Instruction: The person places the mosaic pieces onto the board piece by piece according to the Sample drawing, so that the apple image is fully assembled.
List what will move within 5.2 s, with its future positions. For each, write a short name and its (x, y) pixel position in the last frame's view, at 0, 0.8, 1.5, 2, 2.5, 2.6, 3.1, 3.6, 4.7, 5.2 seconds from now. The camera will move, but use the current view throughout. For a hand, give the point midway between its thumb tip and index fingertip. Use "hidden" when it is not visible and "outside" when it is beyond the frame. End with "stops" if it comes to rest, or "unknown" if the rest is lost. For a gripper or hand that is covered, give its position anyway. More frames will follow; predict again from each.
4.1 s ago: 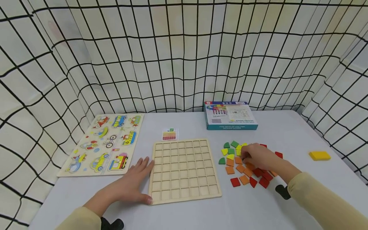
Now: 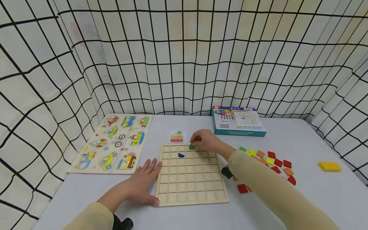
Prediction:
green square mosaic piece: (243, 149) (243, 149) (243, 149) (240, 149) (216, 143) (209, 143) (196, 147) stops
right hand: (185, 144) (183, 147) (229, 145) (231, 150) (211, 142) (204, 142) (190, 144) (189, 146) (224, 155) (227, 156)

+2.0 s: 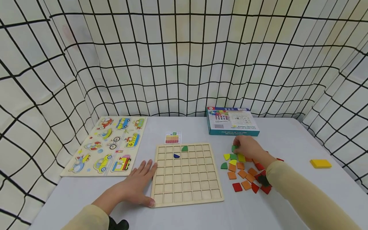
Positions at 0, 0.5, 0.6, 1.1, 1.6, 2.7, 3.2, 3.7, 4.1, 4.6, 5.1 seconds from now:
green square mosaic piece: (234, 149) (211, 143) (204, 143) (191, 148) stops
green quarter-circle mosaic piece: (224, 166) (224, 166) (224, 166) (224, 166) (224, 166) (224, 166) (224, 166) (223, 166) (216, 156) (195, 153) (192, 154)
right hand: (226, 150) (205, 143) (199, 143) (185, 145) (184, 146) (219, 155) (222, 156) (214, 167) (206, 159) (188, 150) (186, 152)

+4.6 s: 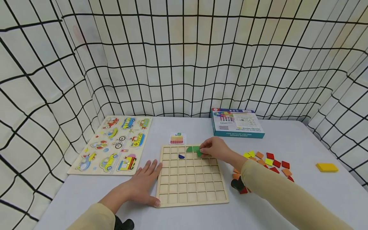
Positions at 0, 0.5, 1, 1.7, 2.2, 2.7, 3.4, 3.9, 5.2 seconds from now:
green square mosaic piece: hidden hidden hidden (239, 158) (238, 158) (237, 157) (190, 153) stops
right hand: (193, 150) (191, 152) (192, 155) (225, 151) (228, 158) (227, 156) (184, 152) (182, 154) (237, 147)

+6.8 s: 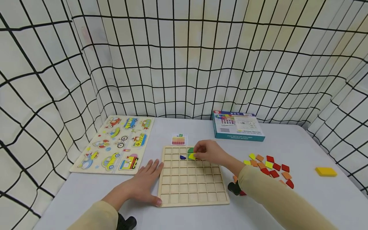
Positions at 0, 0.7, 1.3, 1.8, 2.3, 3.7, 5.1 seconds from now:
yellow mosaic piece: (192, 157) (167, 164) stops
yellow mosaic piece: (247, 163) (247, 163) (247, 163) (247, 163) (247, 163) (187, 161) (175, 163)
right hand: (187, 154) (162, 161) (162, 163) (173, 158) (229, 153) (181, 158) (189, 154)

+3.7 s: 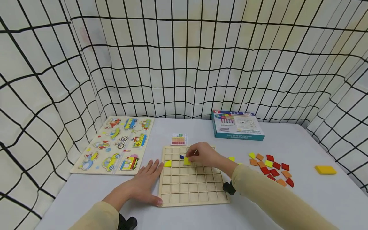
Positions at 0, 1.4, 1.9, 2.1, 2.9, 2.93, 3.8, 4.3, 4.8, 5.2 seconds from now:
yellow mosaic piece: (187, 161) (176, 163) stops
yellow mosaic piece: (232, 159) (232, 159) (232, 159) (231, 159) (217, 151) (214, 151) (183, 162) stops
right hand: (181, 158) (189, 154) (221, 157) (222, 161) (207, 152) (204, 152) (177, 161) (176, 162) (177, 161) (204, 150)

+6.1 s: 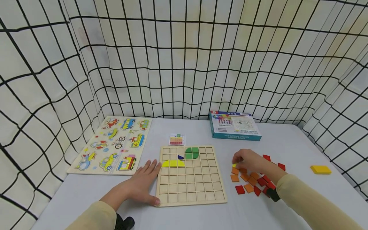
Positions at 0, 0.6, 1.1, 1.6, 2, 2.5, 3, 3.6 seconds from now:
yellow mosaic piece: (235, 165) (237, 166) (232, 160) (194, 162) (189, 163) stops
right hand: (226, 166) (229, 167) (224, 161) (188, 158) (182, 161) (182, 163) (208, 151) (253, 160)

